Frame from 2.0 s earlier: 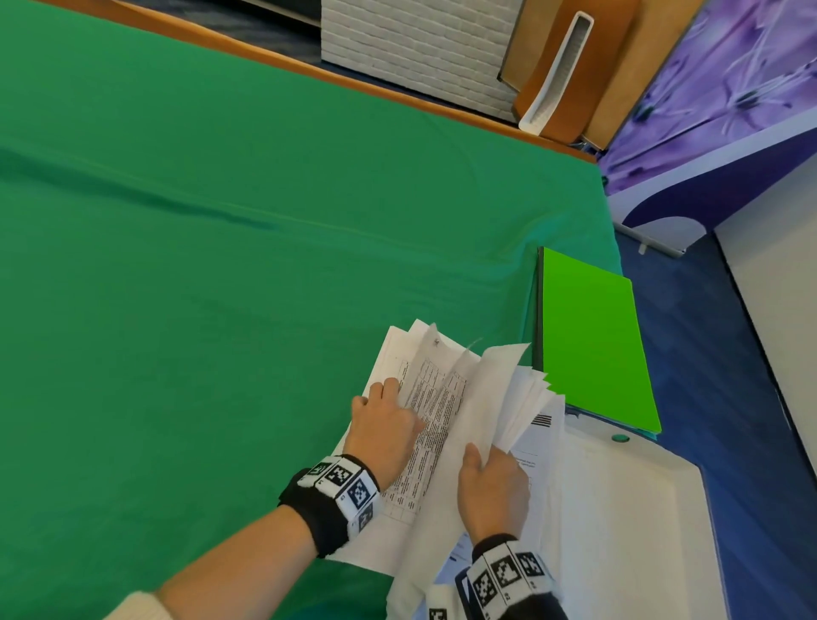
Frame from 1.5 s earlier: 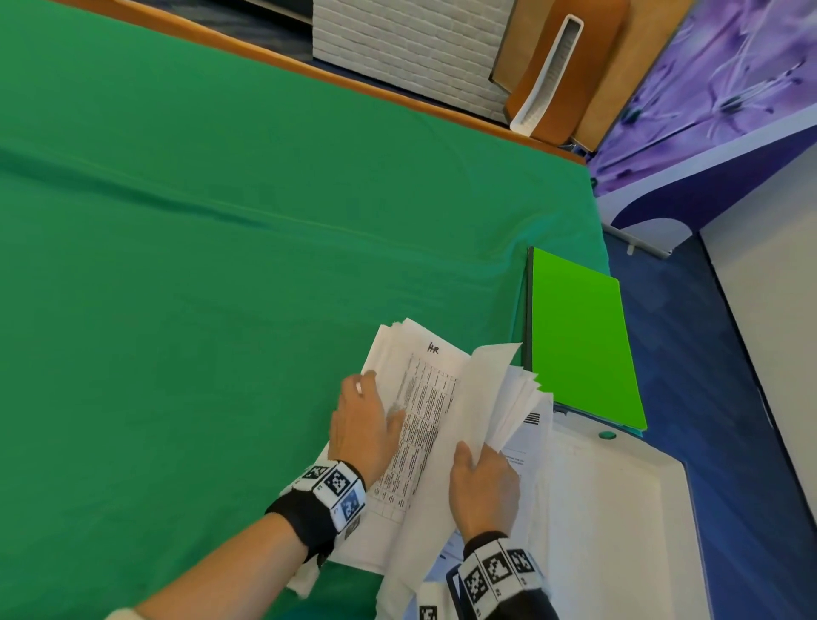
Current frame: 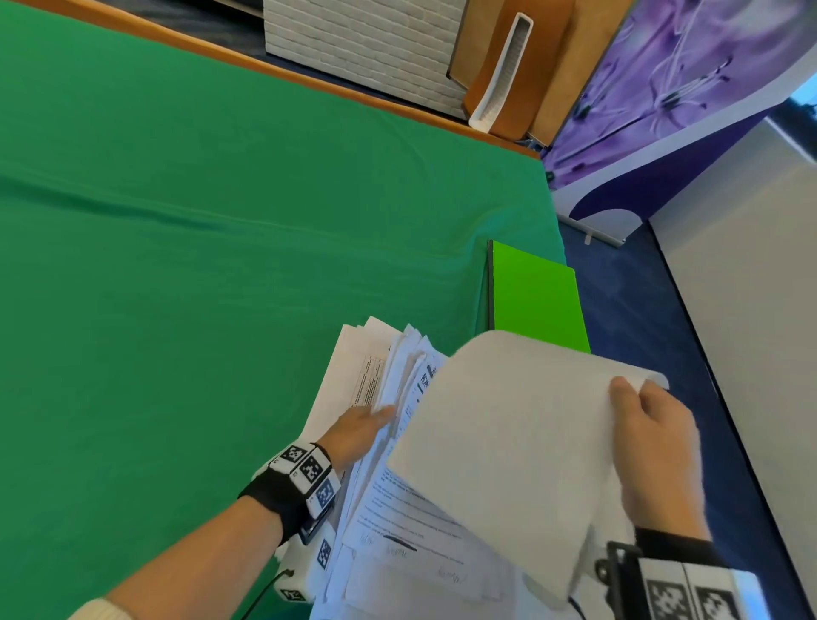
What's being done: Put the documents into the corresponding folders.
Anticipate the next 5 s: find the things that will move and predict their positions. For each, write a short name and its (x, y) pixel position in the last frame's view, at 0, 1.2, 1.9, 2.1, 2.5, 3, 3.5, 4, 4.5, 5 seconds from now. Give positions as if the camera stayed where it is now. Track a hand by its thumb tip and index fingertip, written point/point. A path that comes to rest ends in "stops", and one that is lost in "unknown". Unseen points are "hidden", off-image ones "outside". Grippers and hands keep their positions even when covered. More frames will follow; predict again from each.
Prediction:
stack of printed documents: (396, 499) (416, 467) (415, 470) (416, 467) (412, 454) (389, 458) (369, 389) (303, 393) (418, 458) (408, 458)
white paper sheet: hidden hidden hidden hidden hidden (476, 474) (584, 496) hidden hidden hidden
left hand: (402, 395)/(388, 412) (409, 392)/(415, 422) (423, 409)/(426, 418) (414, 417)/(422, 421) (381, 402)/(385, 409) (441, 436)/(424, 418) (301, 367)/(304, 347) (236, 381)/(246, 354) (374, 433)/(391, 413) (426, 469)/(426, 438)
right hand: (622, 377)/(624, 421) (464, 445)/(458, 468) (425, 420)/(438, 476) (422, 439)/(430, 472) (455, 456)/(449, 466) (517, 432)/(495, 443) (613, 430)/(631, 359) (418, 448)/(417, 453) (473, 462)/(488, 449) (442, 448)/(458, 418)

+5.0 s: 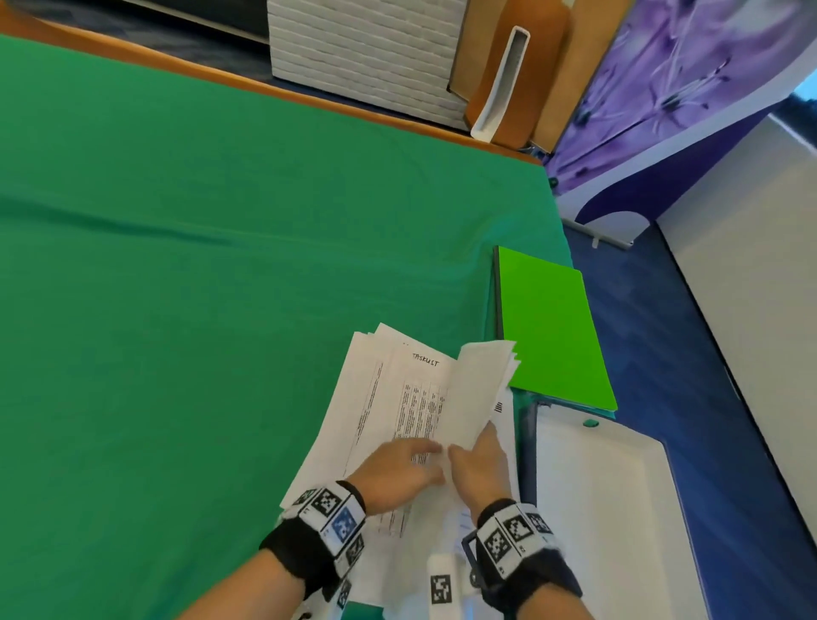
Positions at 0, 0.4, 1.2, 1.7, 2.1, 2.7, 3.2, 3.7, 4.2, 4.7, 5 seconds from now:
left hand: (439, 470)/(438, 440) (395, 435)/(383, 437) (407, 428)/(409, 431) (426, 434)/(425, 443) (418, 432)/(426, 439) (436, 421)/(445, 437) (409, 432)/(400, 438) (455, 462)/(440, 459) (415, 431)/(405, 450) (442, 450)/(449, 456) (363, 415)/(341, 409)
right hand: (455, 449)/(470, 419) (454, 445)/(444, 427) (455, 440)/(453, 441) (473, 439)/(458, 444) (480, 446)/(479, 463) (459, 427)/(470, 424) (468, 452)/(456, 435) (464, 421)/(462, 444) (495, 437)/(484, 469) (459, 450)/(478, 422) (464, 449)/(458, 418)

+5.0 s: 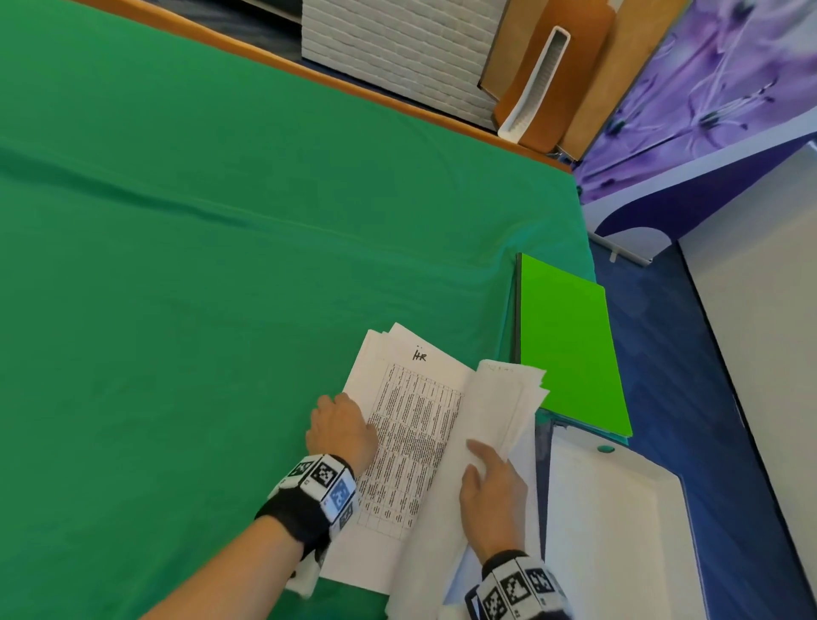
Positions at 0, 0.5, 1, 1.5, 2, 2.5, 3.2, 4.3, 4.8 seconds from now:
left hand: (372, 418)/(350, 410) (453, 448)/(444, 444) (378, 416)/(356, 418) (443, 414)/(451, 447) (376, 411)/(362, 423) (394, 428)/(404, 417) (432, 415)/(412, 424) (394, 385)/(416, 402) (402, 388)/(429, 422)
right hand: (475, 466)/(471, 432) (443, 426)/(438, 458) (457, 444)/(457, 472) (462, 423)/(444, 450) (459, 444)/(456, 467) (461, 439)/(455, 464) (459, 427)/(450, 454) (491, 408)/(466, 457) (455, 430)/(467, 425)

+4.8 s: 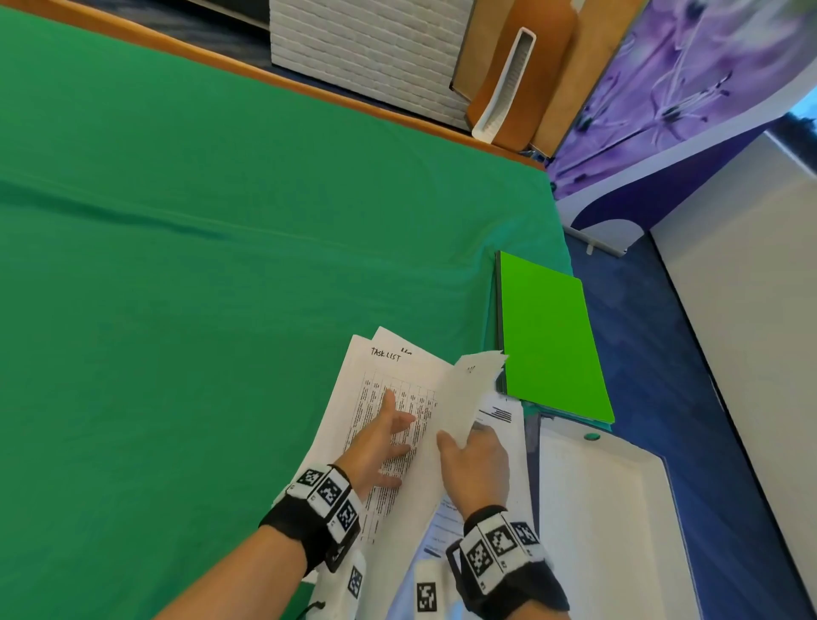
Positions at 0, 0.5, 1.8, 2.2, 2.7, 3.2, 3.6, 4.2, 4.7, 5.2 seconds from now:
stack of printed documents: (421, 473) (427, 487) (411, 489) (425, 482) (428, 499) (428, 487) (429, 480) (426, 481) (430, 477) (439, 484)
bunch of sheets marked HR: (440, 460) (636, 448) (567, 428) (628, 408) (587, 348) (468, 398) hidden hidden hidden hidden
left hand: (389, 390)/(418, 422) (411, 420)/(399, 423) (431, 418)/(408, 370) (415, 425)/(407, 391) (412, 414)/(417, 418) (405, 411)/(403, 396) (405, 386)/(389, 379) (415, 420)/(403, 426) (362, 419)/(341, 425) (385, 413)/(353, 441)
right hand: (443, 428)/(455, 423) (686, 416)/(665, 440) (636, 432)/(637, 432) (690, 437)/(694, 435) (642, 371)/(643, 370) (517, 465)/(508, 471) (501, 456)/(496, 453) (472, 479)/(484, 457) (492, 485)/(521, 449) (512, 500)/(534, 470)

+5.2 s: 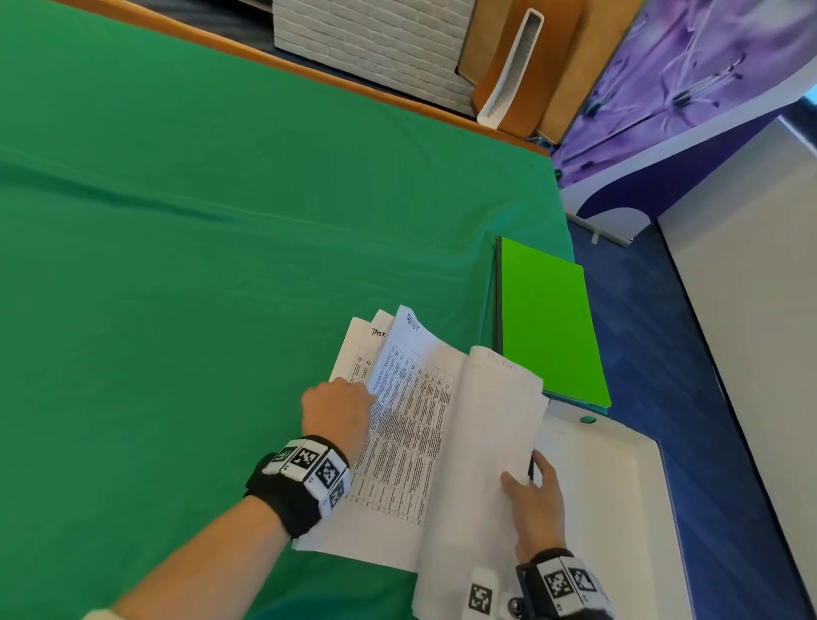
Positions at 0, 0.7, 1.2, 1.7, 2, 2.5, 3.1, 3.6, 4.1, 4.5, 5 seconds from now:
stack of printed documents: (434, 460) (422, 456) (422, 459) (426, 460) (426, 460) (425, 454) (421, 457) (420, 455) (453, 477) (420, 486) (486, 479)
sheet marked TASK LIST: hidden hidden hidden hidden hidden hidden hidden hidden (388, 399) (318, 282) (400, 449)
left hand: (382, 391)/(351, 417) (461, 451)/(433, 448) (435, 415)/(427, 419) (409, 413)/(412, 428) (420, 416)/(417, 438) (413, 414)/(409, 435) (448, 420)/(427, 451) (425, 394)/(442, 430) (343, 381)/(377, 355) (272, 301)/(295, 261) (364, 427)/(397, 406)
right hand: (505, 477)/(528, 449) (477, 459)/(505, 422) (459, 440)/(462, 422) (486, 448)/(479, 449) (430, 427)/(461, 436) (467, 447)/(468, 442) (466, 461)/(446, 449) (422, 431)/(434, 461) (484, 459)/(480, 472) (458, 423)/(445, 475) (517, 447)/(506, 472)

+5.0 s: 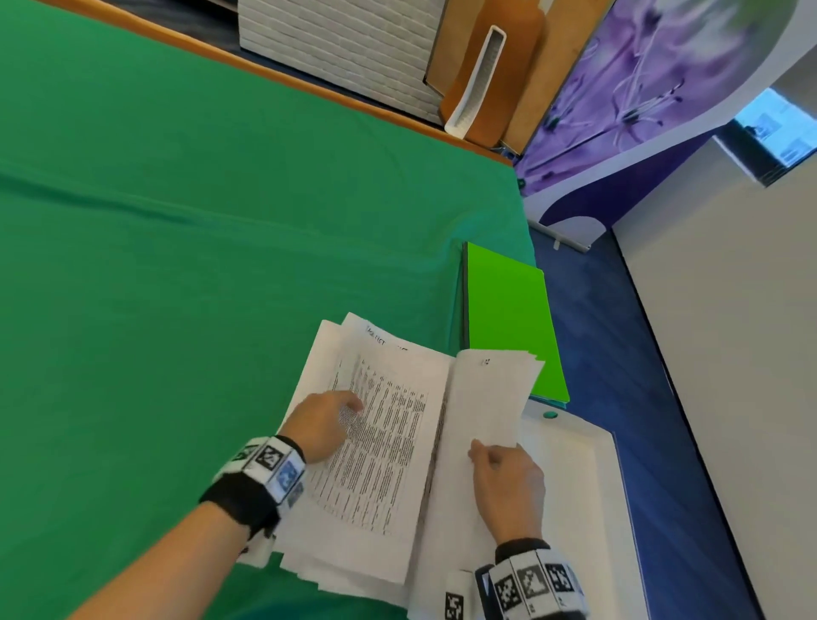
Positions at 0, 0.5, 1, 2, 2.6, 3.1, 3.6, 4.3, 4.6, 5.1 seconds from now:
stack of printed documents: (453, 473) (446, 469) (395, 460) (387, 455) (401, 456) (401, 450) (397, 449) (394, 442) (393, 447) (396, 449)
sheet marked TASK LIST: (370, 447) (402, 456) hidden hidden hidden hidden hidden hidden hidden hidden
left hand: (334, 427)/(367, 406) (385, 437)/(410, 391) (390, 400)/(373, 393) (405, 439)/(356, 399) (427, 443)/(433, 448) (333, 412)/(298, 403) (381, 399)/(358, 414) (409, 393)/(400, 426) (331, 392)/(325, 407) (384, 386)/(385, 408)
right hand: (482, 440)/(472, 465) (477, 429)/(476, 462) (418, 434)/(418, 448) (402, 425)/(417, 463) (446, 432)/(443, 420) (445, 450)/(434, 445) (439, 445)/(421, 439) (422, 421)/(424, 457) (430, 455)/(441, 448) (442, 442)/(425, 442)

